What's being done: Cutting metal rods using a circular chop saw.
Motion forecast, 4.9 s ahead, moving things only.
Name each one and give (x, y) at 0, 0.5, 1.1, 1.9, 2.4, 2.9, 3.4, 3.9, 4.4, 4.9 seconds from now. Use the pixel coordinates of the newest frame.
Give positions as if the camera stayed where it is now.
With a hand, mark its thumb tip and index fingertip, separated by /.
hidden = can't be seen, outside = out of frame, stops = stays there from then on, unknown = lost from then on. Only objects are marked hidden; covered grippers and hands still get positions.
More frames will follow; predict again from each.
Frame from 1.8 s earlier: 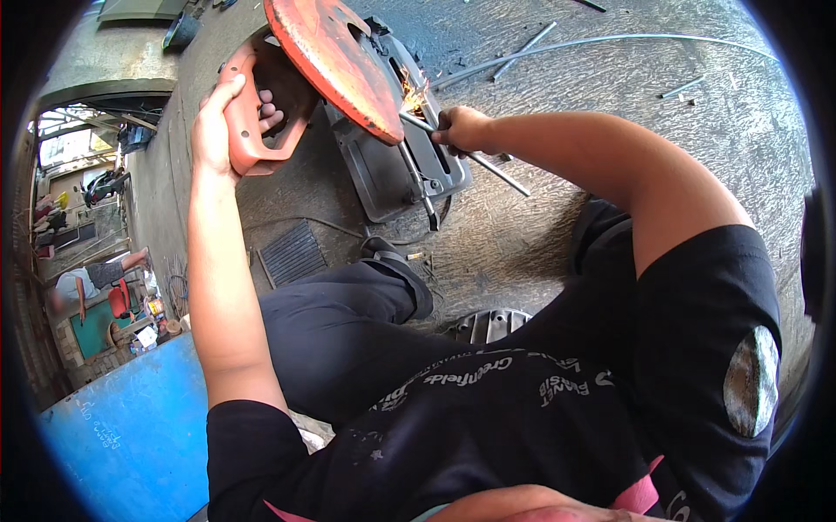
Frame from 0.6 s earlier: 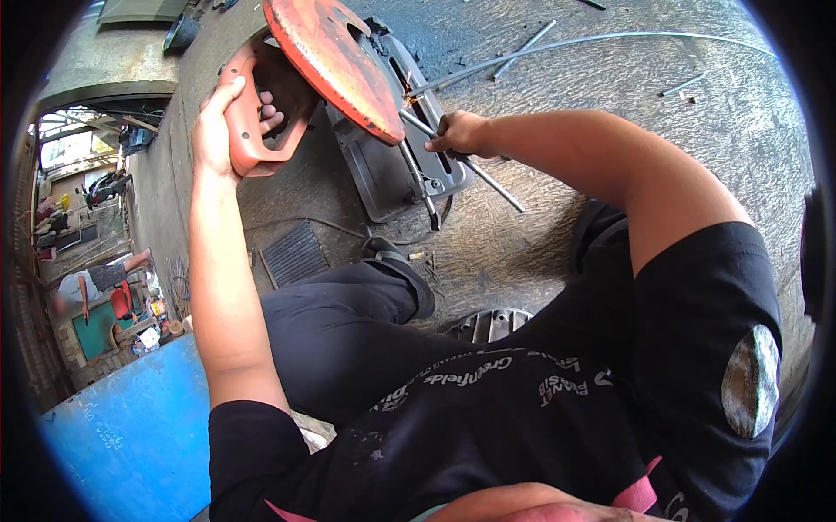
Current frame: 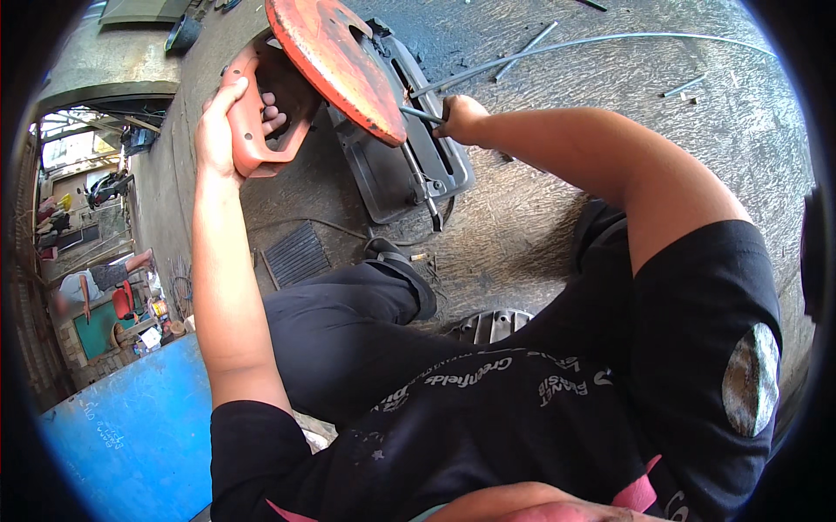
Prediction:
chop saw with orange handle and guard: (313, 82) (314, 82) (314, 81) (312, 83) (311, 83) (314, 76) (275, 103) (142, 215) stops
short metal rod: (460, 128) (466, 157) (468, 156) (473, 143) (461, 162) (509, 93) (385, 21) (273, 240) (237, 269) outside
right hand: (435, 137)/(447, 123) (433, 136)/(436, 147) (430, 138)/(439, 147) (435, 138)/(447, 130) (432, 135)/(430, 155) (476, 70)/(477, 83) outside (237, 174)/(262, 190) (237, 267)/(240, 221) outside

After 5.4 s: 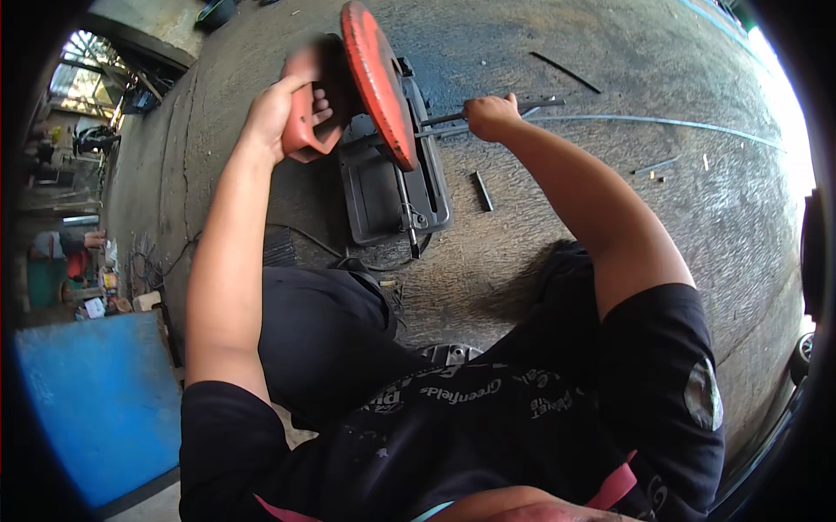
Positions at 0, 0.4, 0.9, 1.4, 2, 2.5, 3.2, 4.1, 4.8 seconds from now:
chop saw with orange handle and guard: (350, 94) (370, 89) (371, 90) (368, 92) stops
short metal rod: (494, 111) (474, 121) (464, 128) stops
right hand: (473, 115)/(469, 115) (467, 124)/(465, 122) (457, 128)/(455, 127) (458, 130)/(456, 129) (459, 132)/(454, 132) stops

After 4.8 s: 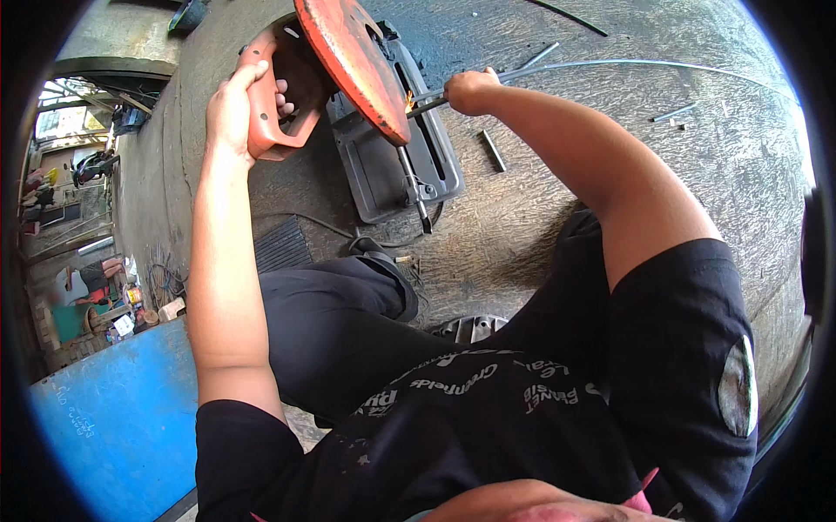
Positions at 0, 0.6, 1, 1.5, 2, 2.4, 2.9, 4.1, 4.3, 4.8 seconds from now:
short metal rod: (462, 91) (469, 87) (460, 87) (460, 90) (457, 92) (459, 94) (460, 92) (452, 167) stops
right hand: (458, 96)/(455, 97) (461, 90)/(459, 93) (447, 91)/(450, 90) (448, 96)/(448, 95) (450, 101)/(444, 91) (453, 103)/(443, 92) (448, 102)/(450, 95) (428, 162)/(433, 150) (428, 166)/(430, 151) (429, 157)/(431, 156)

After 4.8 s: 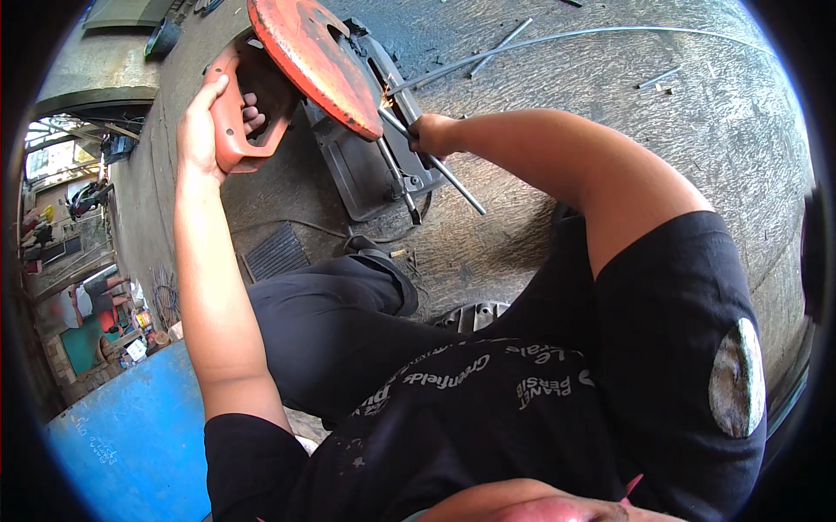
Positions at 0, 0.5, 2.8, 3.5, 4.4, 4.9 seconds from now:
short metal rod: (432, 157) (431, 158) (430, 157) (438, 164) (460, 159) (485, 81)
left hand: (222, 78)/(241, 85) (224, 78)/(238, 83) (226, 75)/(238, 81) (223, 77)/(240, 83) (226, 76)/(241, 84) (232, 64)/(218, 77)
right hand: (411, 148)/(413, 147) (411, 150)/(414, 147) (407, 150)/(413, 139) (411, 145)/(408, 158) (424, 141)/(433, 152) (448, 68)/(439, 69)

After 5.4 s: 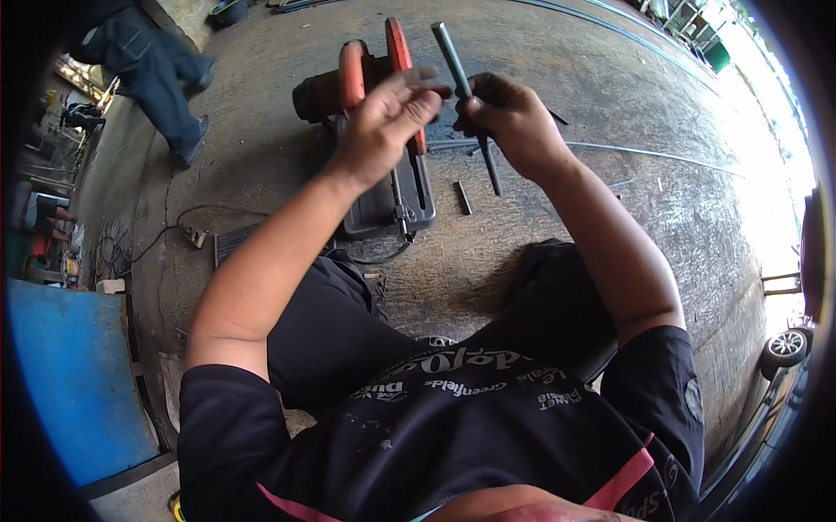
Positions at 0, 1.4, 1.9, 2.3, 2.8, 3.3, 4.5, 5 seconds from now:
short metal rod: (472, 106) (438, 97) (431, 98) (430, 100) (433, 58) (479, 43) (347, 30) (168, 183)
left hand: (432, 92)/(438, 75) (271, 116)/(330, 41) (272, 118)/(335, 42) (273, 117)/(339, 38) (271, 121)/(334, 43) (248, 137)/(302, 51) (327, 44)/(332, 26) (164, 177)/(172, 175)
right hand: (468, 99)/(462, 96) (451, 103)/(455, 85) (444, 107)/(452, 94) (443, 107)/(447, 98) (451, 76)/(447, 65) (540, 25)/(517, 27) (417, 18)/(392, 24) (195, 159)/(194, 172)

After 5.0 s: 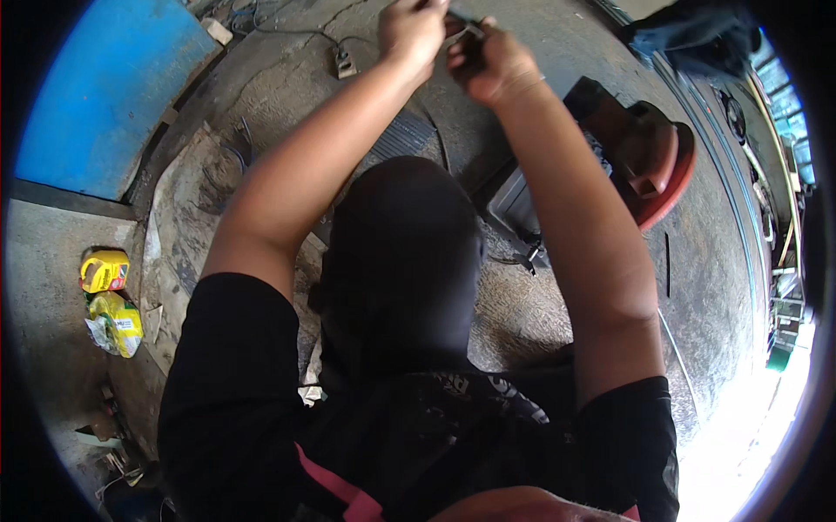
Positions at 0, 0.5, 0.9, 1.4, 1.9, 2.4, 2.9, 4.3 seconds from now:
short metal rod: (438, 8) (349, 137) (366, 157) (370, 156) (363, 154) (366, 154) (363, 151) (371, 143)
left hand: (447, 0)/(451, 8) (344, 127)/(347, 134) (364, 148)/(353, 157) (366, 143)/(358, 156) (355, 143)/(347, 155) (355, 143)/(346, 155) (365, 148)/(366, 158) (441, 153)/(443, 157)
right hand: (484, 24)/(471, 31) (433, 140)/(434, 149) (435, 157)/(434, 164) (454, 164)/(452, 171) (453, 163)/(450, 172) (453, 164)/(450, 174) (452, 165)/(450, 174) (482, 167)/(493, 160)

